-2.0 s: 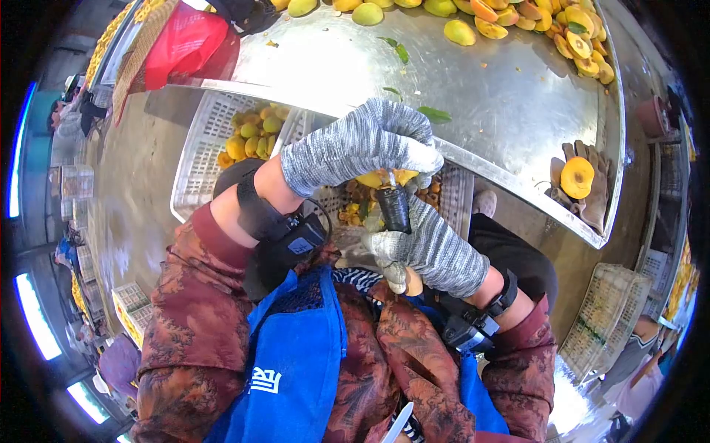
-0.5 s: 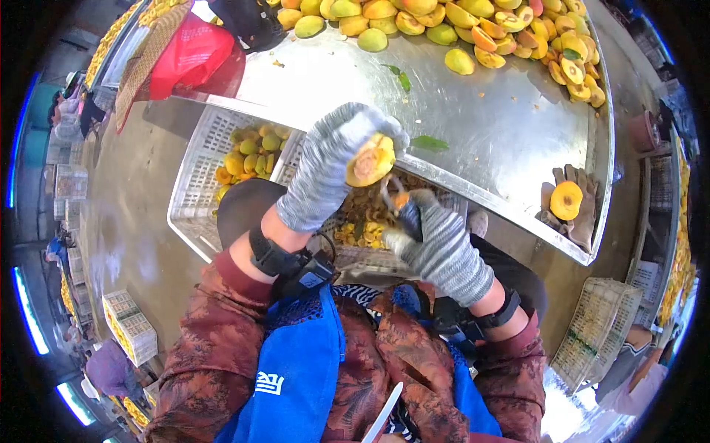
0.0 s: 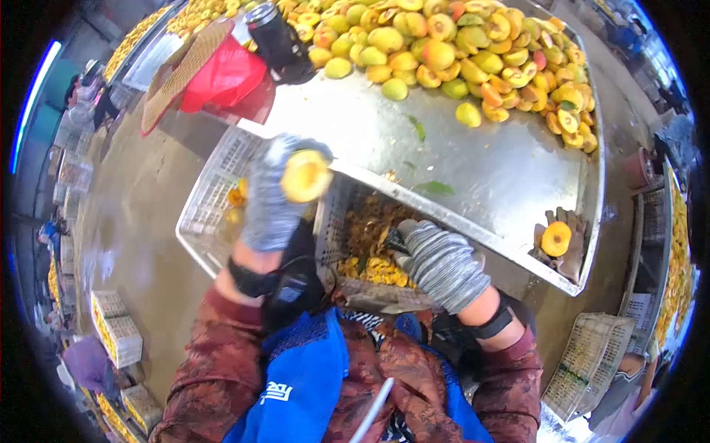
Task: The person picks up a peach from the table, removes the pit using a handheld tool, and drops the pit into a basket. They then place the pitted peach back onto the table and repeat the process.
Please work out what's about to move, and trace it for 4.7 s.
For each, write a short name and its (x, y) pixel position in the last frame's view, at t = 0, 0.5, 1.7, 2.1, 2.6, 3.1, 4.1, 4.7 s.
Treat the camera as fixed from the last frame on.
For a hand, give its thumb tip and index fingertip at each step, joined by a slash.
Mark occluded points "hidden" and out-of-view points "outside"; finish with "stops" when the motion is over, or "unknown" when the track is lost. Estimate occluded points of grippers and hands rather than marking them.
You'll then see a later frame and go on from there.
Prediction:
black-handled pitting tool: (396, 240) (413, 212) (476, 158) (475, 149) (518, 148) (512, 157) (514, 161) (453, 206)
orange peach half: hidden hidden hidden hidden hidden hidden (488, 65) (438, 171)
orange peach half with dark pit: hidden hidden (492, 95) (490, 138) (495, 180) stops
yellow peach half with pit: hidden hidden hidden (505, 134) (519, 167) stops
left hand: (319, 167)/(308, 147) (408, 68)/(409, 25) (527, 59)/(534, 37) (482, 83)/(483, 67) (551, 83)/(562, 66) (550, 102)/(545, 76) (488, 59)/(491, 53) (429, 143)/(450, 138)
right hand: (400, 257)/(407, 236) (408, 224)/(413, 203) (470, 166)/(472, 149) (469, 156)/(474, 142) (513, 148)/(515, 142) (507, 159)/(509, 149) (500, 161)/(508, 151) (435, 218)/(454, 200)

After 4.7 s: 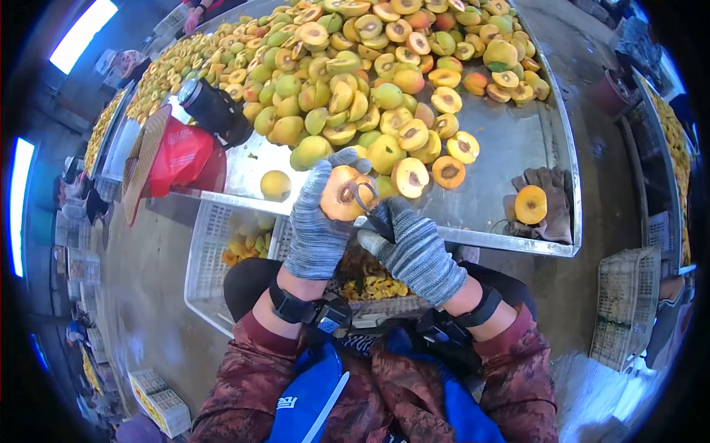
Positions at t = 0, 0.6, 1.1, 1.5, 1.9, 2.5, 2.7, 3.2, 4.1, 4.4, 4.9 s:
black-handled pitting tool: (379, 219) (364, 230) (366, 241) (365, 244) (366, 251) (365, 254) (365, 254) (360, 258) (347, 253) (336, 252) (338, 257)
orange peach half: (346, 194) (343, 214) (353, 221) (357, 224) (350, 226) (349, 224) (344, 221) (348, 220) (330, 211) (319, 209) (313, 210)
left hand: (326, 171)/(350, 157) (333, 189)/(346, 180) (350, 198)/(361, 196) (350, 202)/(358, 194) (359, 206)/(366, 201) (356, 210)/(362, 204) (362, 218)/(366, 207) (370, 227)/(373, 221) (351, 223)/(356, 222) (339, 220)/(344, 218) (331, 220)/(335, 218)
right hand: (362, 237)/(380, 212) (356, 251)/(364, 222) (361, 257)/(363, 218) (355, 261)/(365, 213) (352, 272)/(365, 224) (352, 278)/(362, 232) (350, 284)/(357, 236) (335, 283)/(341, 239) (326, 277)/(331, 251) (315, 273)/(319, 238) (318, 274)/(327, 240)

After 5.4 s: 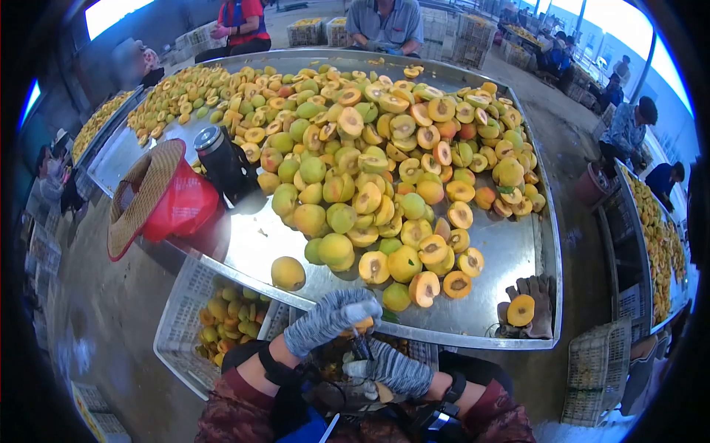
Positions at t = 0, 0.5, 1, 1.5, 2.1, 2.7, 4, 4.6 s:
black-handled pitting tool: (363, 348) (365, 347) (366, 352) (368, 353) (378, 336) (375, 356) (389, 325) (364, 322)
large yellow peach half: (287, 274) (287, 274) (287, 274) (287, 274) (287, 274) (287, 274) (353, 303) (343, 301)
left hand: (374, 311)/(378, 318) (374, 309)/(379, 312) (380, 319)/(380, 320) (376, 311)/(387, 320) (370, 308)/(378, 298) (276, 278)/(251, 251) (327, 275)/(359, 274) (318, 280)/(344, 268)
right hand: (347, 367)/(343, 357) (349, 366)/(350, 356) (358, 374)/(351, 371) (368, 369)/(358, 369) (380, 344)/(382, 328) (391, 355)/(388, 347) (367, 339)/(381, 318) (349, 336)/(364, 313)

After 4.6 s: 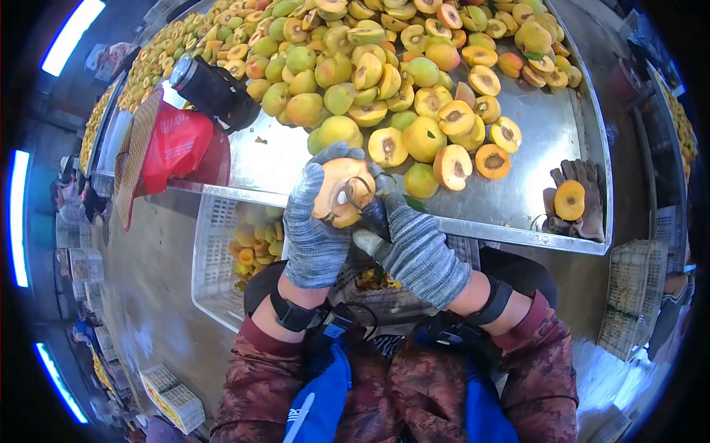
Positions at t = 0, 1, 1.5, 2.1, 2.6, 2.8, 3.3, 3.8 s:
black-handled pitting tool: (375, 216) (414, 179) (389, 223) (372, 225) (377, 232) stops
large yellow peach half: (342, 192) (363, 196) (339, 205) (349, 214) (356, 221) (357, 223) (359, 221) (354, 210)
left hand: (302, 169)/(338, 149) (394, 234)/(372, 149) (283, 171)/(352, 164) (365, 213)/(361, 180) (334, 191)/(361, 190) (354, 195)/(369, 196) (344, 186)/(369, 191) (371, 210)/(374, 181)
right hand: (358, 236)/(374, 204) (382, 203)/(397, 171) (369, 246)/(380, 205) (365, 244)/(373, 207) (373, 250)/(375, 218) (378, 239)/(375, 219) (375, 245)/(375, 223) (360, 256)/(369, 222)

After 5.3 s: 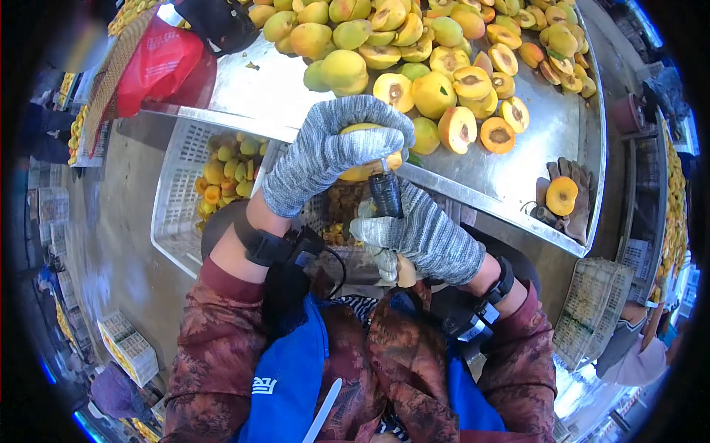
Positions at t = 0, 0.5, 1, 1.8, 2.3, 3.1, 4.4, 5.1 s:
black-handled pitting tool: (386, 196) (384, 202) (384, 209) (383, 214) (384, 211) (390, 204) (398, 220) (424, 194)
large yellow peach half: (368, 152) (371, 157) (368, 169) (373, 168) (374, 166) (381, 167) hidden hidden
left hand: (390, 140)/(404, 136) (394, 152)/(403, 144) (399, 162)/(405, 154) (404, 165)/(406, 155) (401, 157)/(407, 151) (394, 128)/(413, 138) (215, 117)/(199, 101) (331, 50)/(352, 42)
right hand: (355, 229)/(355, 192) (354, 227)/(370, 183) (354, 241)/(357, 227) (352, 238)/(358, 215) (354, 245)/(359, 227) (374, 239)/(363, 232) (413, 218)/(411, 208) (396, 222)/(411, 185)

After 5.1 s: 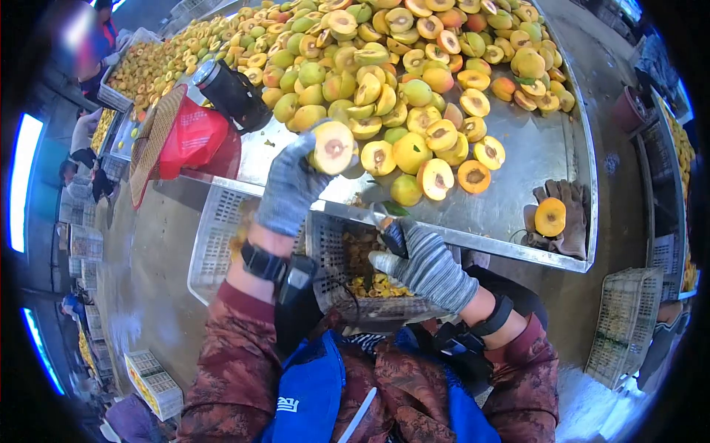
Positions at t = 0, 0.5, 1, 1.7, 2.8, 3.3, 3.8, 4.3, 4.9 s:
black-handled pitting tool: (393, 236) (389, 225) (380, 233) (411, 201) (366, 243) (364, 253) (358, 280) (349, 296) (347, 294)
pale yellow-green peach half: (332, 147) (358, 190) (344, 209) (347, 213) (340, 219) (339, 231) (330, 252) (325, 268) (326, 270)
left hand: (310, 137)/(329, 126) (328, 168)/(357, 159) (340, 197)/(342, 172) (320, 201)/(338, 172) (324, 212)/(336, 180) (329, 226)/(337, 195) (326, 255)/(321, 218) (320, 265)/(322, 235) (312, 273)/(328, 233)
right hand: (370, 259)/(383, 230) (366, 243)/(387, 220) (369, 244)/(382, 217) (380, 219)/(402, 205) (356, 263)/(369, 233) (349, 274)/(362, 237) (343, 304)/(355, 268) (336, 323)/(341, 278) (336, 323)/(339, 294)

